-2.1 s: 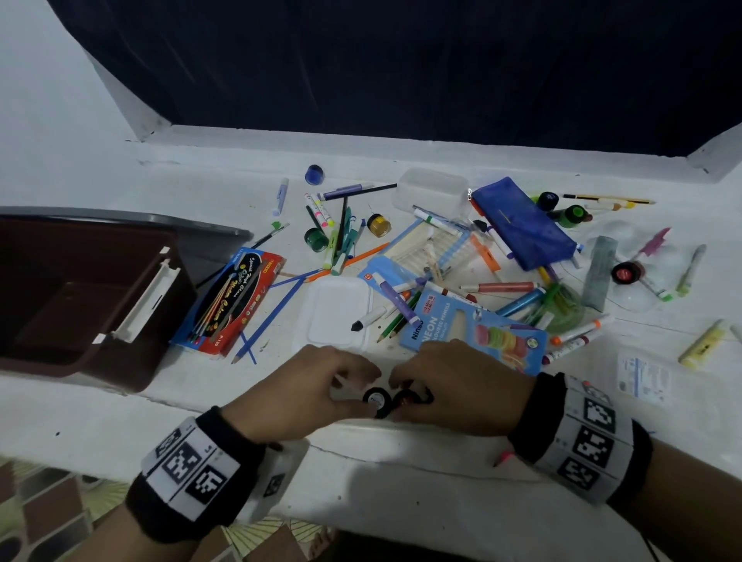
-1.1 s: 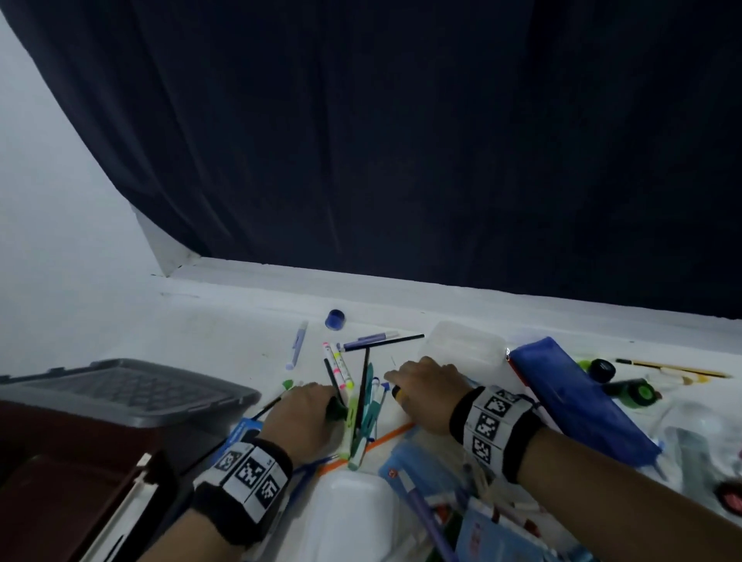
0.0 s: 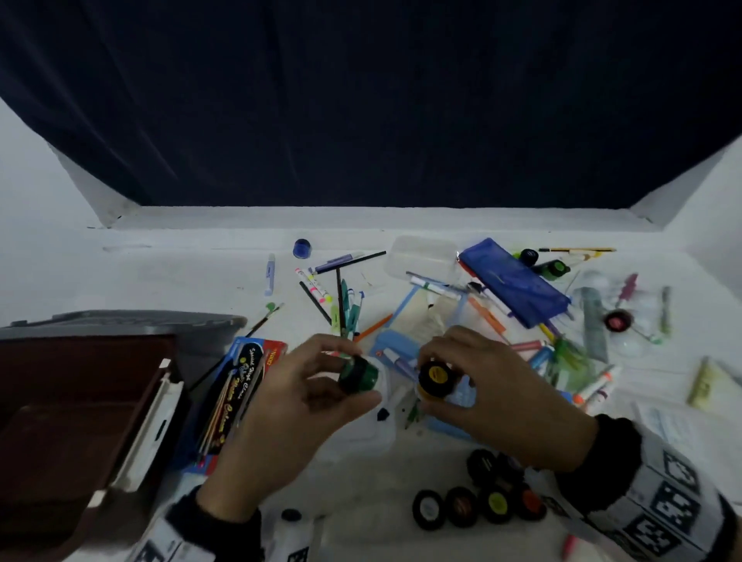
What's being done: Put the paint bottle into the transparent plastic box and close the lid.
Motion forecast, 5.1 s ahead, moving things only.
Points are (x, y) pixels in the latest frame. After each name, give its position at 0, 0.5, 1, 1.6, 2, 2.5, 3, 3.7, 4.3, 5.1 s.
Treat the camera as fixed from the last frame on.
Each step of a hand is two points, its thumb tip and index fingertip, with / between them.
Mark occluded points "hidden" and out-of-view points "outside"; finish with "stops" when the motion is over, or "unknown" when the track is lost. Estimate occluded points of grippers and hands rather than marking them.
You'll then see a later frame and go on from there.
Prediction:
dark green paint bottle: (358, 374) (416, 465) (423, 469) stops
ochre yellow paint bottle: (438, 375) (459, 455) (457, 459) (456, 469) stops
blue paint bottle: (301, 248) (301, 248) (301, 248) (301, 248) (301, 248) (301, 248) (304, 244) (305, 238) (361, 358) (396, 511)
left hand: (376, 400)/(362, 361) (429, 482)/(434, 449) (430, 479)/(434, 447) (434, 474)/(427, 440) (428, 471)/(427, 444) (361, 322)/(364, 319) (314, 244)/(306, 235) (313, 237)/(312, 230) (383, 380)/(377, 334) (414, 523)/(415, 489)
right hand: (417, 407)/(421, 375) (452, 473)/(433, 444) (453, 476)/(454, 467) (453, 473)/(442, 459) (450, 474)/(450, 455) (436, 362)/(436, 357) (407, 296)/(414, 303) (416, 282)/(417, 292) (452, 393)/(445, 391) (448, 507)/(429, 449)

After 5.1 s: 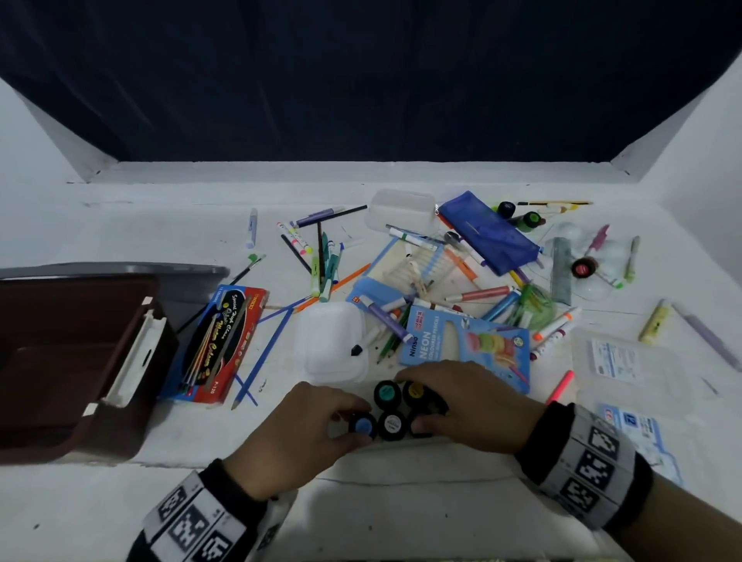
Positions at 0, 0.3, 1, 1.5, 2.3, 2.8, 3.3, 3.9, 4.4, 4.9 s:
light green paint bottle: (531, 220) (531, 220) (531, 220) (531, 220) (536, 218) (569, 185) (493, 255) (326, 388) (327, 398) (330, 396)
red paint bottle: (583, 268) (583, 268) (583, 268) (583, 268) (590, 257) (629, 206) (573, 266) (380, 378) (361, 394) (360, 395)
left hand: (375, 432)/(379, 407) (371, 443)/(377, 411) (485, 340)/(482, 332) (577, 256)/(571, 253) (545, 224)/(541, 221) (586, 187)/(573, 193) (489, 237)/(501, 247) (338, 408)/(340, 375) (334, 415)/(336, 386) (357, 396)/(361, 365)
right hand: (407, 421)/(394, 376) (407, 425)/(392, 379) (533, 338)/(529, 332) (626, 281)/(626, 272) (594, 263)/(584, 250) (627, 217)/(625, 203) (569, 274)/(566, 259) (374, 387)/(371, 370) (353, 404)/(356, 388) (378, 368)/(368, 351)

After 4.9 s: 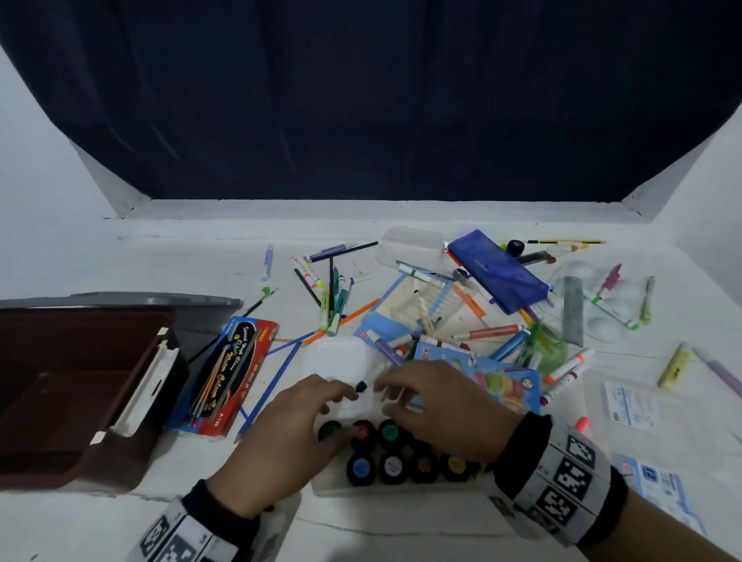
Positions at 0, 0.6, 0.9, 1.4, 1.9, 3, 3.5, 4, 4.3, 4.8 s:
dark indigo paint bottle: (515, 248) (515, 248) (515, 248) (516, 248) (531, 233) (383, 419) (325, 455) (326, 471) stops
left hand: (358, 435)/(363, 403) (542, 326)/(527, 321) (538, 302)/(522, 297) (551, 264)/(517, 278) (535, 262)/(533, 262) (291, 415)/(317, 407) (278, 418)/(303, 410) (283, 422)/(312, 402) (305, 450)/(321, 411) (335, 497)/(350, 408)
right hand: (379, 406)/(371, 388) (577, 303)/(580, 296) (566, 263)/(558, 252) (527, 248)/(508, 238) (534, 237)/(528, 228) (377, 433)/(374, 404) (323, 468)/(312, 440) (323, 481)/(313, 452) (377, 441)/(373, 400) (469, 494)/(452, 407)

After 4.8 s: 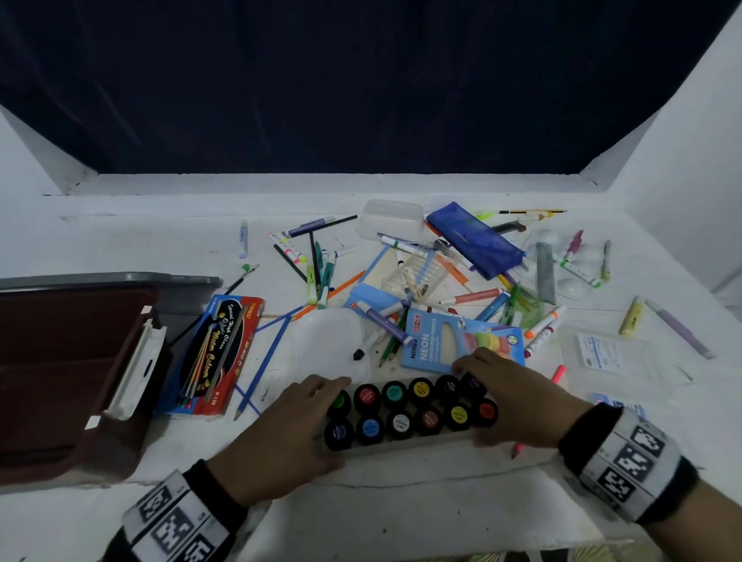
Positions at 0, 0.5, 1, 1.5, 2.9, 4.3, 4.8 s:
dark green paint bottle: (394, 394) (384, 376) (372, 454) (344, 400) stops
ochre yellow paint bottle: (421, 390) (413, 373) (404, 452) (372, 394) stops
blue paint bottle: (370, 429) (358, 411) (340, 496) (319, 437) stops
light green paint bottle: (339, 403) (325, 382) (304, 459) (286, 412) stops
red paint bottle: (368, 397) (355, 379) (340, 456) (316, 406) stops
dark indigo paint bottle: (339, 433) (326, 416) (302, 500) (287, 444) stops
white paint bottle: (400, 424) (389, 407) (375, 491) (349, 430) stops
brown paint bottle: (429, 419) (418, 403) (409, 489) (379, 424) stops
long transparent paint box: (412, 411) (401, 394) (390, 476) (397, 462) (398, 473) (361, 417) (359, 418)
left hand: (347, 458)/(354, 374) (332, 441)/(342, 369) (309, 536)/(321, 437) (337, 441)/(320, 394) (299, 495)/(296, 480) (270, 443)/(271, 436) (277, 444)/(279, 444)
right hand: (471, 440)/(449, 365) (452, 428)/(448, 354) (457, 530)/(445, 435) (467, 412)/(476, 367) (474, 458)/(484, 431) (426, 397)/(433, 395) (424, 395)/(453, 400)

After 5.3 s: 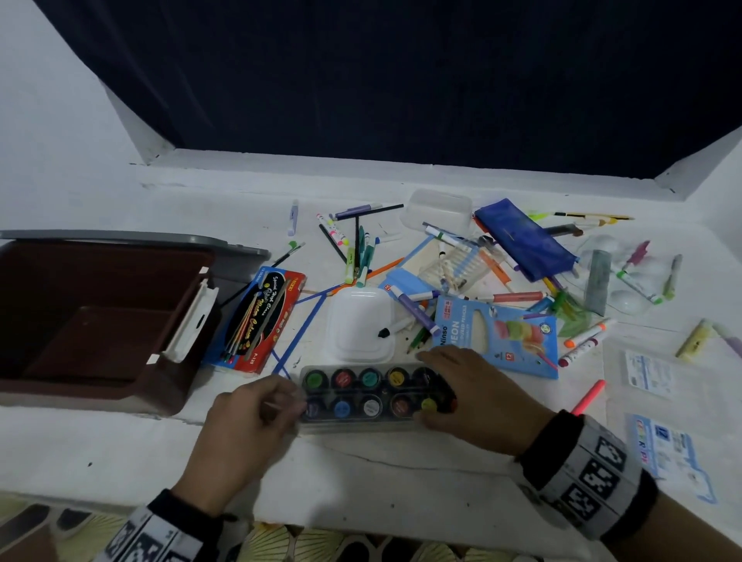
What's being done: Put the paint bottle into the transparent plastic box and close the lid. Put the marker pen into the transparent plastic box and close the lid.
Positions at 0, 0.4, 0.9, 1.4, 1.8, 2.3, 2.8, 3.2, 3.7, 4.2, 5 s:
dark green paint bottle: (370, 378) (370, 378) (335, 292) (125, 266) (92, 291) (118, 309) (107, 308) (113, 309) (119, 310) stops
ochre yellow paint bottle: (397, 378) (397, 378) (370, 295) (168, 269) (124, 287) (151, 311) (139, 309) stops
blue paint bottle: (342, 408) (342, 408) (294, 325) (67, 300) (51, 320) (78, 330) (66, 329) (73, 330) (82, 331) stops
light green paint bottle: (314, 380) (314, 380) (258, 286) (46, 262) (55, 287) (62, 307) (51, 308) (60, 308) (71, 308) stops
red paint bottle: (342, 379) (342, 379) (298, 288) (83, 264) (62, 293) (87, 308) (76, 308) (84, 308) (95, 308) stops
dark indigo paint bottle: (313, 409) (313, 409) (253, 322) outside outside (2, 324) outside outside (29, 314) hidden hidden
white paint bottle: (371, 407) (371, 407) (333, 328) (111, 301) (79, 318) (110, 329) (98, 330) (106, 331) stops
brown paint bottle: (400, 406) (400, 406) (369, 330) (152, 303) (108, 314) (137, 331) stops
long transparent paint box: (378, 396) (377, 394) (334, 311) (130, 287) (95, 306) (116, 321) (99, 321) (116, 320) stops
left hand: (303, 406)/(299, 402) (304, 405)/(305, 402) (222, 323)/(221, 282) outside outside outside outside outside/(2, 284) (318, 313)/(314, 300) (367, 338)/(350, 290) (363, 323)/(356, 274)
right hand: (409, 412)/(415, 347) (413, 428)/(402, 363) (385, 361)/(379, 279) (147, 334)/(171, 250) (83, 334)/(118, 270) (133, 338)/(138, 290) (105, 315)/(124, 297) (138, 268)/(131, 264) (415, 318)/(412, 313) (472, 257)/(469, 250) (433, 227)/(449, 198)

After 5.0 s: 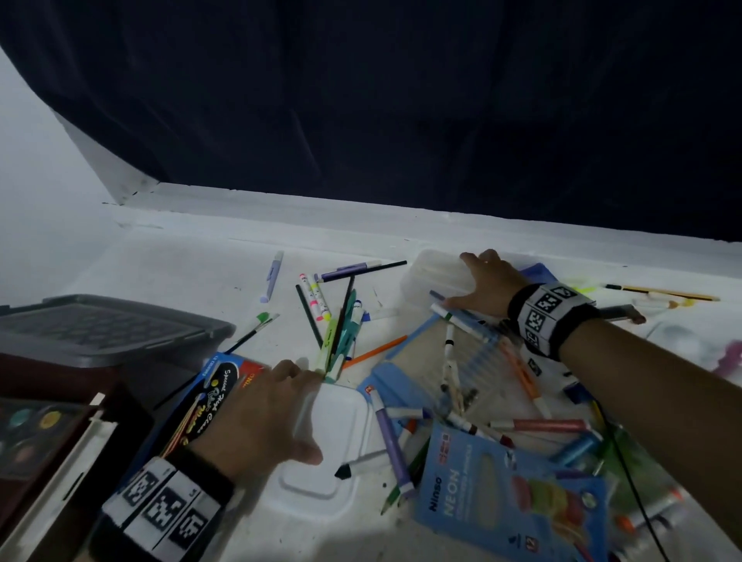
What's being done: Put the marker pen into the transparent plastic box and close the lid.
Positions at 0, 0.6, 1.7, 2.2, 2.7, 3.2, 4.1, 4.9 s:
small clear plastic container: (441, 279) (421, 366) outside outside outside outside outside outside
white plastic lid: (322, 450) (318, 456) outside outside outside stops
purple marker pen: (390, 442) (390, 442) (390, 442) (390, 442) (390, 442) (390, 442) (390, 442) (393, 464)
left hand: (327, 456)/(329, 374) (321, 466)/(323, 379) outside outside outside outside (350, 528)/(378, 523) (393, 479)/(409, 479)
right hand: (440, 302)/(465, 260) (438, 370)/(444, 345) outside outside outside outside outside outside

